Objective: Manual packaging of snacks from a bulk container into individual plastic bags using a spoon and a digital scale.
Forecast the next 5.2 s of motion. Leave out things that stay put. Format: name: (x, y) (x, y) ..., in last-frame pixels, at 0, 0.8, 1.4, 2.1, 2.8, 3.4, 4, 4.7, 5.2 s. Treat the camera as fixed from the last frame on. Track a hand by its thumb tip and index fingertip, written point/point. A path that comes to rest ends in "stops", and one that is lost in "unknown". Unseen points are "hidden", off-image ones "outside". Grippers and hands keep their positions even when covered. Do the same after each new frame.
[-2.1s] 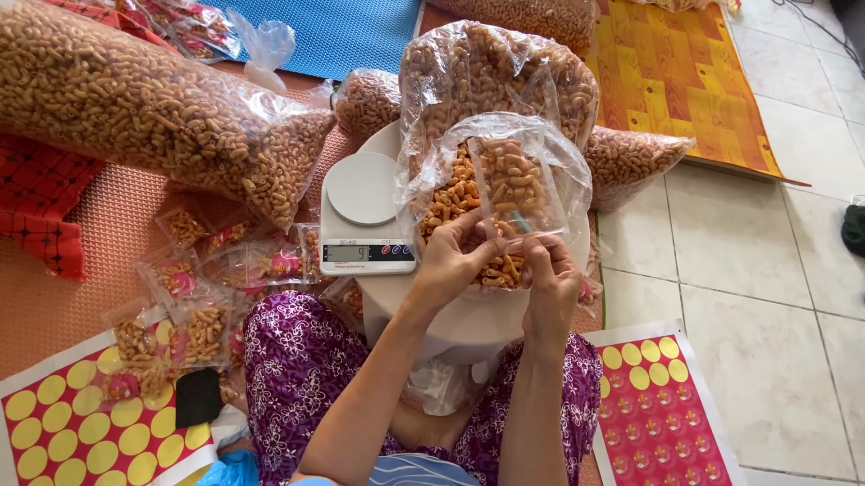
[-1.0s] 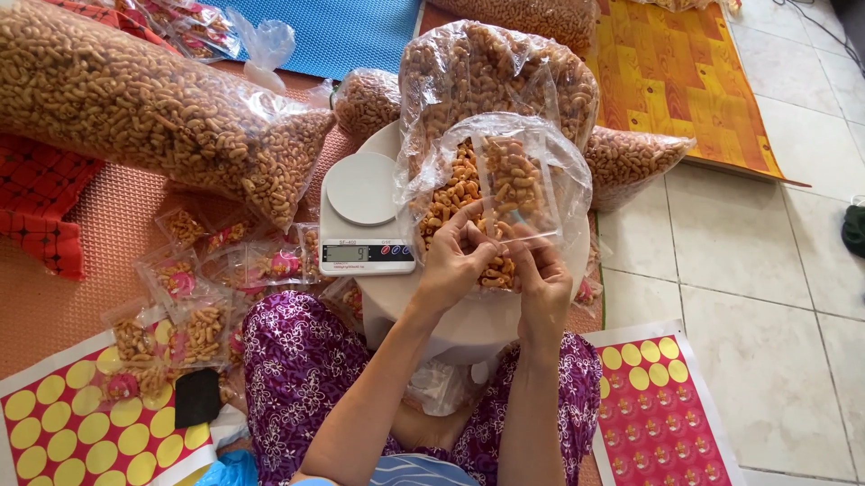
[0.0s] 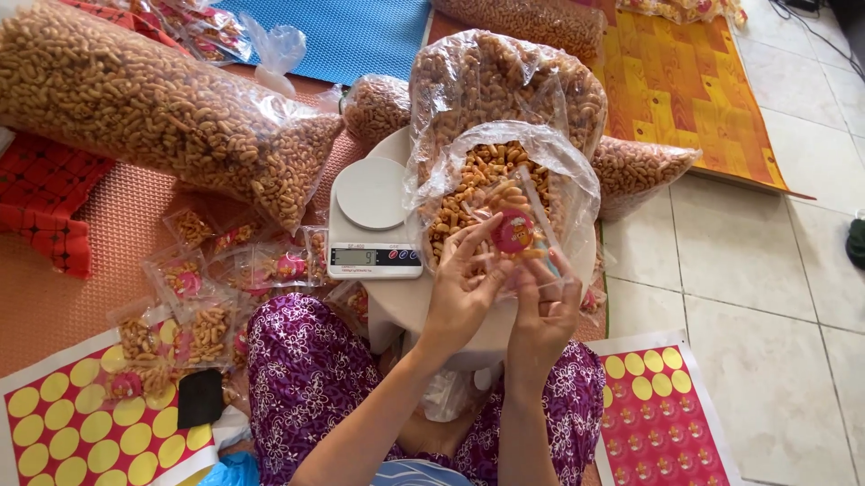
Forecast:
small clear snack pouch with pink sticker: (518, 236) (388, 185) (380, 185) (380, 185) (636, 309) hidden hidden hidden hidden
small clear snack pouch with round sticker: hidden hidden hidden hidden hidden hidden (460, 384) (476, 365) (458, 370)
left hand: (516, 261)/(504, 212) (385, 201)/(358, 170) (350, 232)/(340, 209) (350, 230)/(334, 200) (510, 400)/(519, 372) (481, 383)/(481, 361) (447, 406)/(461, 404) (466, 328)/(461, 278) (456, 350)/(448, 305)
right hand: (511, 272)/(527, 243) (484, 400)/(477, 397) (460, 413)/(451, 381) (432, 407)/(417, 379) (623, 322)/(647, 315) (574, 270)/(584, 264) (536, 371)/(530, 362) (520, 399)/(509, 380) (487, 417)/(480, 406)

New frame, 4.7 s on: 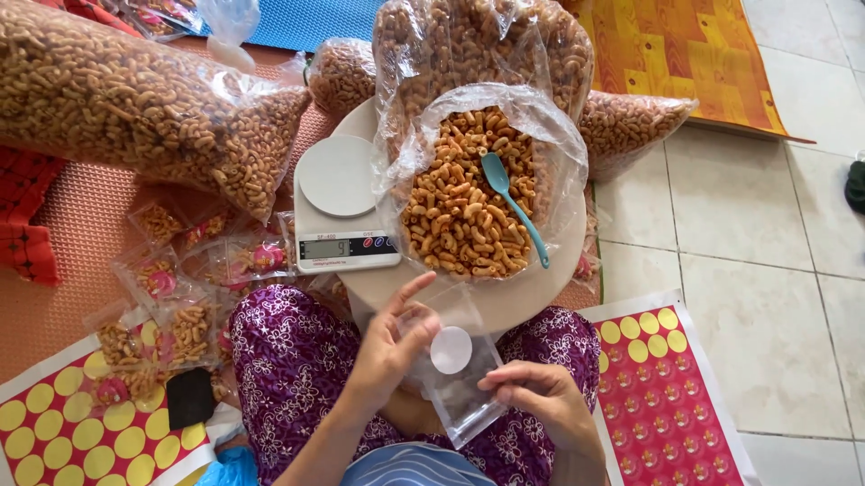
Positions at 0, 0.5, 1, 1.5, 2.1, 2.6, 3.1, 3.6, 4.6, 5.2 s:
small clear snack pouch with round sticker: (453, 364) (433, 373) (455, 365) (453, 350) (465, 247) (480, 196) (482, 194) (485, 201) (469, 194) (475, 202)
left hand: (438, 329)/(432, 272) (429, 352)/(424, 298) (447, 374)/(445, 313) (446, 356)/(435, 300) (478, 249)/(483, 212) (473, 153)/(516, 181) (483, 162)/(524, 193) (488, 174)/(523, 197) (487, 174)/(512, 193) (470, 160)/(507, 179)
right hand: (502, 396)/(490, 377) (464, 422)/(456, 413) (500, 425)/(496, 404) (478, 429)/(477, 421) (517, 314)/(512, 318) (492, 261)/(492, 251) (495, 265)/(492, 258) (498, 267)/(491, 261) (504, 254)/(489, 238) (504, 247)/(494, 243)

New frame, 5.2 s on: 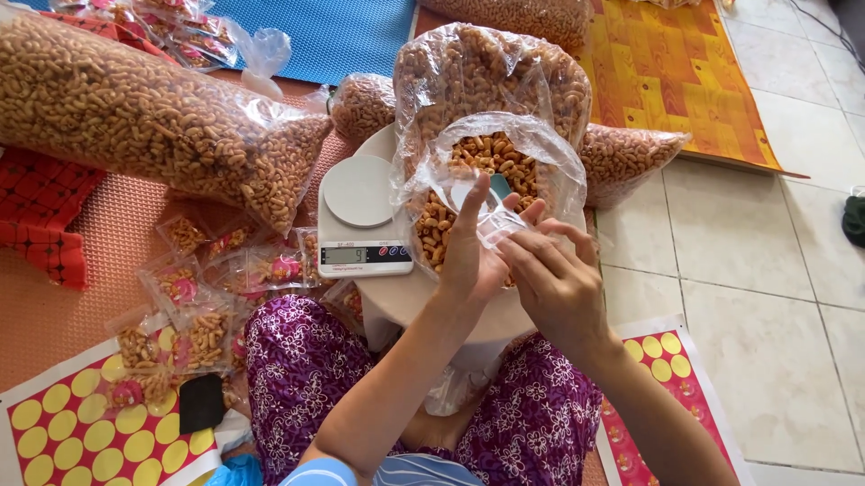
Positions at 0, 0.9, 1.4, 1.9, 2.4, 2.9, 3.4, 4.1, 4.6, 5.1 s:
small clear snack pouch with round sticker: (480, 209) (491, 213) (480, 209) (445, 190) (457, 192) (453, 177) (446, 169) (447, 165) stops
teal plastic spoon: (501, 189) (501, 189) (501, 189) (517, 218) (560, 236) (526, 225) (529, 207) (538, 170) (508, 152) (548, 175)
left hand: (476, 173)/(508, 193) (462, 175)/(500, 179) (486, 177)/(511, 190) (436, 148)/(453, 164) (450, 152)/(466, 155) (446, 130)/(460, 149) (448, 125)/(455, 145) (447, 112)/(459, 142) (438, 103)/(465, 137) (433, 106)/(458, 135)
right hand: (505, 247)/(497, 243) (514, 288)/(488, 221) (504, 269)/(482, 238) (531, 260)/(529, 229) (598, 235)/(599, 230) (540, 230)/(537, 223) (556, 218)/(551, 209) (569, 177)/(566, 165) (539, 159)/(530, 149) (571, 190)/(570, 180)

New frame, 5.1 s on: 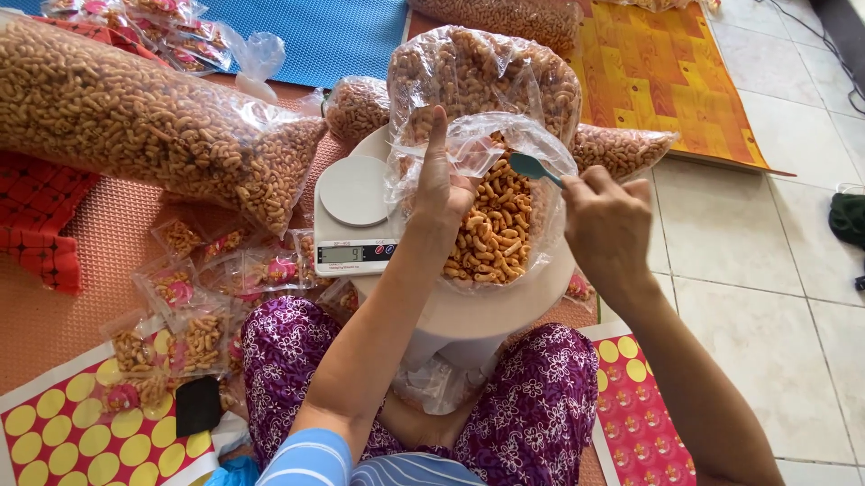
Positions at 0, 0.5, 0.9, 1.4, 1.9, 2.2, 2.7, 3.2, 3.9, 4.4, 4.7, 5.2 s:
teal plastic spoon: (543, 173) (513, 192) (531, 207) (528, 199) (515, 206) (521, 200) (554, 177) (527, 158) (548, 174) (523, 195) (523, 192) (551, 182)
left hand: (430, 107)/(455, 135) (436, 111)/(456, 139) (435, 113)/(454, 137) (439, 117)/(450, 139) (439, 115)/(450, 140) (432, 109)/(434, 137) (440, 113)/(436, 136) (441, 105)/(432, 149) (416, 116)/(448, 137) (418, 114)/(444, 136) (422, 118)/(443, 140) (425, 114)/(448, 134)
right hand: (566, 188)/(565, 178) (531, 201)/(526, 197) (551, 211)/(550, 208) (549, 208)/(545, 200) (523, 213)/(519, 203) (539, 208)/(535, 200) (604, 178)/(595, 173) (560, 164)/(552, 159) (579, 177)/(581, 176) (534, 202)/(532, 194) (544, 201)/(540, 192) (597, 186)/(589, 179)

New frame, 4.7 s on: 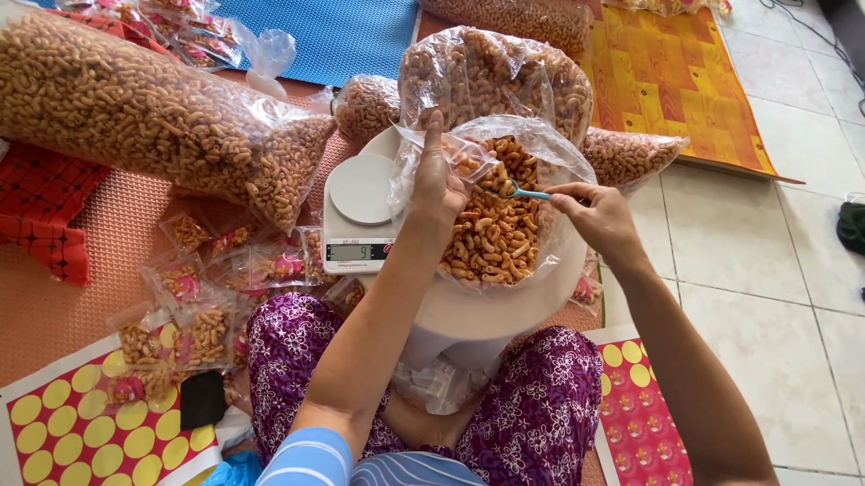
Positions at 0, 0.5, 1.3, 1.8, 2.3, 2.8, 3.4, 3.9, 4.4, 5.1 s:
small clear snack pouch with round sticker: (447, 158) (449, 156) (451, 161) (448, 162) (453, 165) (466, 164) (460, 179) (475, 171) (483, 178) (487, 182)
teal plastic spoon: (530, 193) (559, 183) (517, 154) (520, 153) (532, 164) (545, 187) (522, 209) stops
left hand: (430, 118)/(450, 140) (433, 113)/(455, 134) (441, 118)/(447, 151) (429, 117)/(457, 142) (435, 120)/(463, 145) (455, 137)/(459, 141) (485, 178)/(487, 175) (494, 208)/(483, 198) (498, 207)/(488, 226) (487, 226)/(474, 197)
right hand: (551, 203)/(546, 193) (604, 188)/(597, 181) (533, 154)/(527, 149) (578, 167)/(561, 169) (583, 187)/(564, 187) (564, 220)/(558, 204) (519, 190)/(530, 171) (516, 200)/(521, 185) (519, 201)/(532, 183) (530, 226)/(523, 218)

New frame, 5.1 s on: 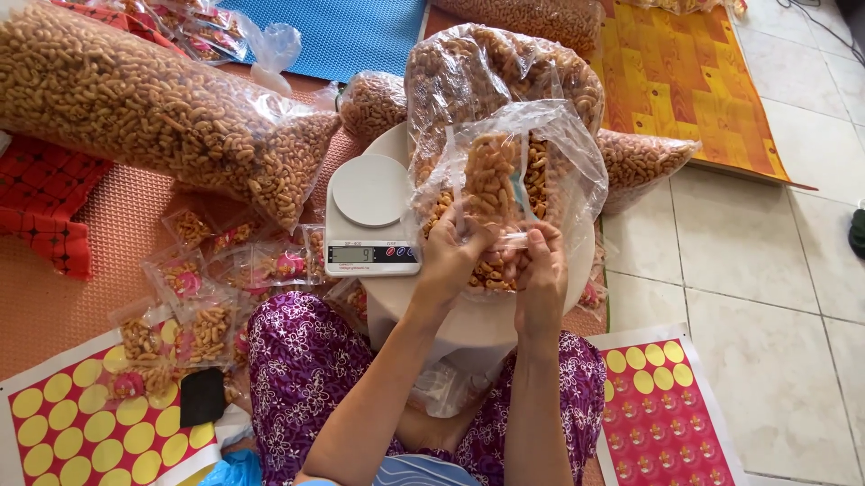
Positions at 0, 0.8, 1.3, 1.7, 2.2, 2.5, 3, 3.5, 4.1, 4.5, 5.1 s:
small clear snack pouch with round sticker: (495, 185) (518, 170) (509, 169) (515, 169) (522, 165) (519, 167) (517, 165) (522, 175) (540, 171) (544, 175) (531, 175)
left hand: (494, 231)/(481, 201) (493, 229)/(492, 234) (505, 231)/(502, 229) (512, 235)/(506, 231) (511, 225)/(509, 226) (512, 229)/(508, 229) (516, 228)/(510, 225) (518, 232)/(512, 234) (508, 226)/(503, 226) (513, 229)/(507, 231) (511, 235)/(509, 240)
right hand: (539, 232)/(532, 223) (537, 235)/(528, 242) (529, 237)/(521, 241) (527, 232)/(522, 236) (527, 231)/(528, 235) (528, 234)/(530, 238) (526, 233)/(526, 240) (527, 235)/(527, 239) (519, 231)/(519, 226) (521, 234)/(521, 234) (504, 234)/(507, 237)

